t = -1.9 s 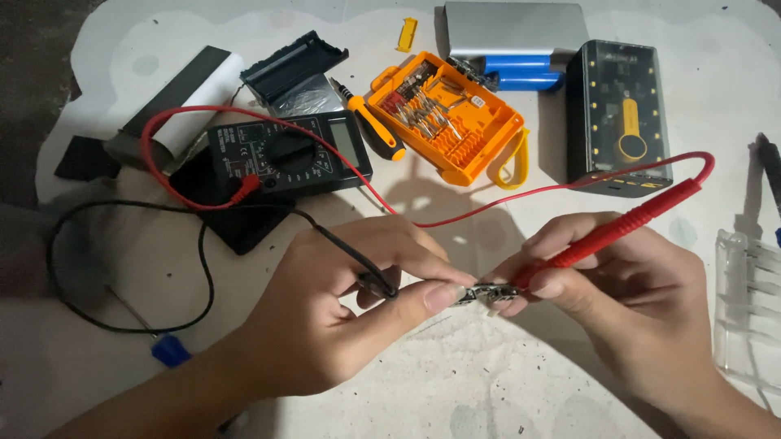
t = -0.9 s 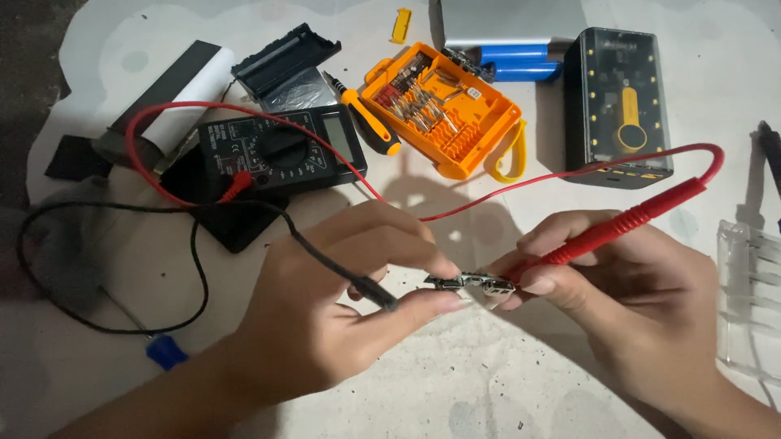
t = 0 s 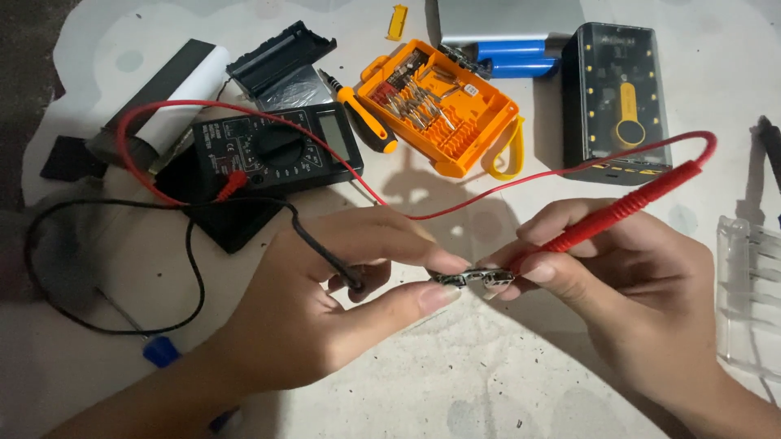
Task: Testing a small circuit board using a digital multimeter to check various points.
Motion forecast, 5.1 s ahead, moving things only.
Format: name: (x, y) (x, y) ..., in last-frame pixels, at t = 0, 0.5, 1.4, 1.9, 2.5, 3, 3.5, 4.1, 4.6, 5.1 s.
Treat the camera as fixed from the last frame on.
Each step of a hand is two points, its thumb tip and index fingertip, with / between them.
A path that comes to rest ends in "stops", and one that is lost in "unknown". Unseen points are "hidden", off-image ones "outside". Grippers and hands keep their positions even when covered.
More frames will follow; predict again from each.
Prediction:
small USB circuit board: (472, 278) (482, 281) (479, 278) (479, 283) (478, 288) (474, 274) (466, 261) (450, 283) (450, 287) (446, 295)
red multimeter probe: (605, 218) (617, 226) (645, 243) (647, 280) (637, 272) (629, 246) (595, 209) (573, 243) (573, 250) (557, 248)
black multimeter probe: (350, 279) (348, 277) (344, 287) (349, 303) (352, 289) (350, 272) (349, 259) (339, 251) (383, 225) (386, 223)
left hand: (450, 293)/(459, 270) (456, 303)/(457, 275) (458, 304)/(459, 276) (454, 306)/(463, 285) (456, 310)/(460, 297) (452, 295)/(463, 274) (447, 281)/(452, 254) (308, 215)/(421, 261) (433, 262)/(444, 260) (444, 274)/(440, 281)
right hand: (527, 265)/(525, 247) (531, 269)/(531, 256) (542, 269)/(546, 254) (540, 290)/(537, 295) (532, 284)/(523, 299) (528, 274)/(529, 264) (527, 247)/(522, 232) (500, 291)/(500, 265) (495, 290)/(498, 285) (486, 293)/(487, 299)

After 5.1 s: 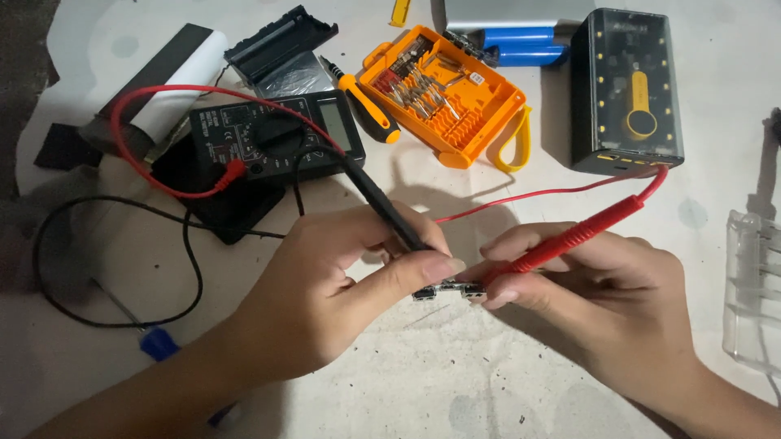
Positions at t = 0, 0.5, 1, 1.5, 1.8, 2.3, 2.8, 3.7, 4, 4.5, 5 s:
small USB circuit board: (449, 289) (462, 288) (468, 288) (452, 283) (458, 282) (485, 246) (497, 236) (488, 231) (488, 231) (489, 230) (484, 235)
red multimeter probe: (565, 241) (553, 236) (556, 232) (559, 234) (561, 214) (585, 186) (584, 191) (596, 211) (595, 210) (600, 211) (593, 217)
black multimeter probe: (388, 213) (399, 235) (397, 233) (381, 227) (380, 225) (374, 269) (355, 262) (349, 259) (348, 259) (349, 260) (356, 277)
left hand: (448, 266)/(443, 274) (450, 273)/(449, 281) (453, 278)/(473, 265) (438, 265)/(457, 268) (438, 261)/(457, 265) (457, 298)/(464, 260) (450, 279)/(457, 248) (448, 263)/(455, 238) (446, 261)/(453, 239) (447, 267)/(450, 241) (451, 269)/(455, 249)
right hand: (490, 287)/(491, 293) (488, 292)/(489, 276) (491, 282)/(485, 273) (489, 280)/(487, 275) (496, 271)/(491, 248) (554, 216)/(535, 202) (567, 210)/(541, 212) (560, 227)/(555, 220) (561, 227)/(554, 221) (561, 227)/(554, 221) (556, 235)/(551, 224)

